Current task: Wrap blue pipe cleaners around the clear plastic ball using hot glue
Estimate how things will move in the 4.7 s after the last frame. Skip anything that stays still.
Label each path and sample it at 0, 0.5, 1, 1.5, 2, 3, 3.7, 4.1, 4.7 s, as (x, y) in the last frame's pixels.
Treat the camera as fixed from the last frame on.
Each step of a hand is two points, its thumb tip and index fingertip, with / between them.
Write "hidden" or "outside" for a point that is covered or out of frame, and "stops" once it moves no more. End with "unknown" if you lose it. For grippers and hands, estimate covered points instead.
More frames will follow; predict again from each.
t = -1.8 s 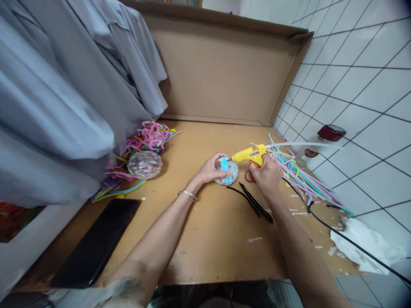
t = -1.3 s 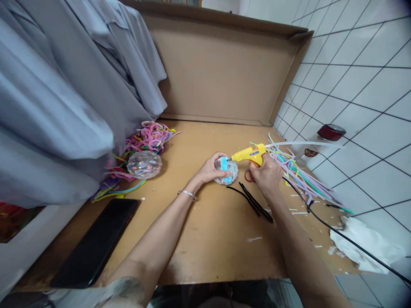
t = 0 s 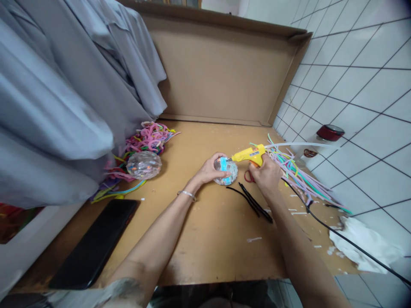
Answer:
yellow hot glue gun: (250, 154) (250, 155) (250, 154) (250, 154) (257, 153) (262, 171) stops
right hand: (253, 163)/(257, 161) (253, 163)/(257, 161) (253, 163)/(256, 162) (253, 163)/(257, 162) (254, 161)/(261, 161) (238, 165)/(232, 163) (235, 167)/(232, 169) stops

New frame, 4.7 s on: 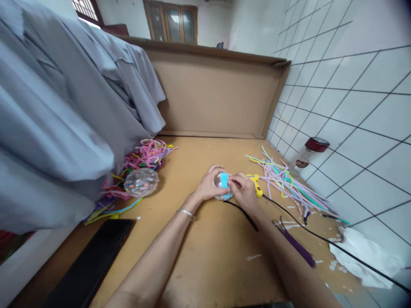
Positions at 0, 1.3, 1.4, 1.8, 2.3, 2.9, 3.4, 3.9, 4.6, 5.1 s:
yellow hot glue gun: (256, 184) (256, 184) (256, 184) (256, 184) (249, 179) (252, 165) (245, 168) stops
left hand: (229, 190)/(227, 174) (231, 190)/(230, 176) (232, 192)/(230, 176) (230, 198)/(229, 176) (226, 188)/(221, 171) stops
right hand: (229, 181)/(226, 183) (231, 179)/(228, 181) (231, 179)/(228, 181) (231, 178)/(226, 180) (245, 182)/(257, 184) (248, 173)/(260, 171) (246, 175)/(252, 171) (243, 177)/(249, 173) (246, 178)/(250, 175) (246, 177)/(252, 175)

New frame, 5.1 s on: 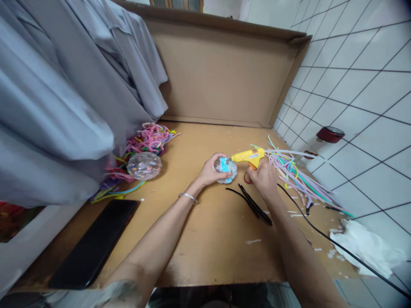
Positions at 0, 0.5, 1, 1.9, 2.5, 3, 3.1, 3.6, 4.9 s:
yellow hot glue gun: (249, 157) (250, 157) (250, 157) (251, 156) (251, 156) (250, 156) (251, 157) (258, 154) (247, 168)

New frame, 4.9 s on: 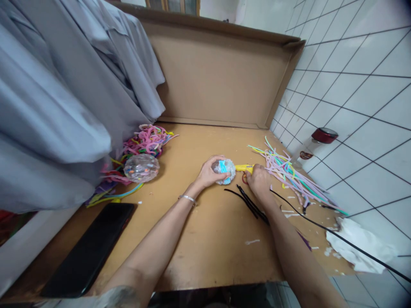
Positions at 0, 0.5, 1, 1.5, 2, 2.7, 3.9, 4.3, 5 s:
yellow hot glue gun: (245, 169) (259, 181) (259, 181) (259, 181) (259, 181) (259, 181) (259, 181) (259, 181) (245, 169)
left hand: (229, 175)/(225, 161) (231, 178)/(230, 163) (232, 178)/(231, 164) (232, 179)/(231, 164) (232, 180)/(229, 162) (231, 190)/(230, 163) (229, 181)/(228, 161) stops
right hand: (248, 171)/(253, 170) (238, 167)/(229, 162) (238, 170)/(228, 164) (237, 170)/(229, 165) (238, 169)/(228, 165) (238, 171)/(228, 165) (235, 171)/(228, 166) (243, 163)/(242, 169) (244, 173)/(255, 171)

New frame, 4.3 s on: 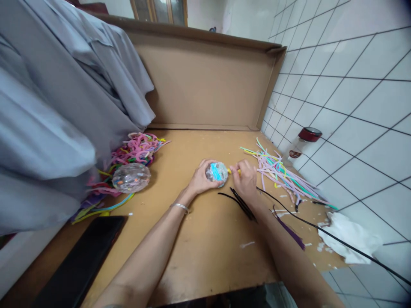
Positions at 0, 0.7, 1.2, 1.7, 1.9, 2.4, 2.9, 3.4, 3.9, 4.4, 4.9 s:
yellow hot glue gun: (236, 171) (238, 171) (249, 155) (240, 160) stops
right hand: (234, 166)/(233, 171) (237, 175)/(248, 173) (244, 163)/(256, 160) (241, 169)/(249, 163) (241, 170)/(248, 163) (242, 170)/(248, 167) stops

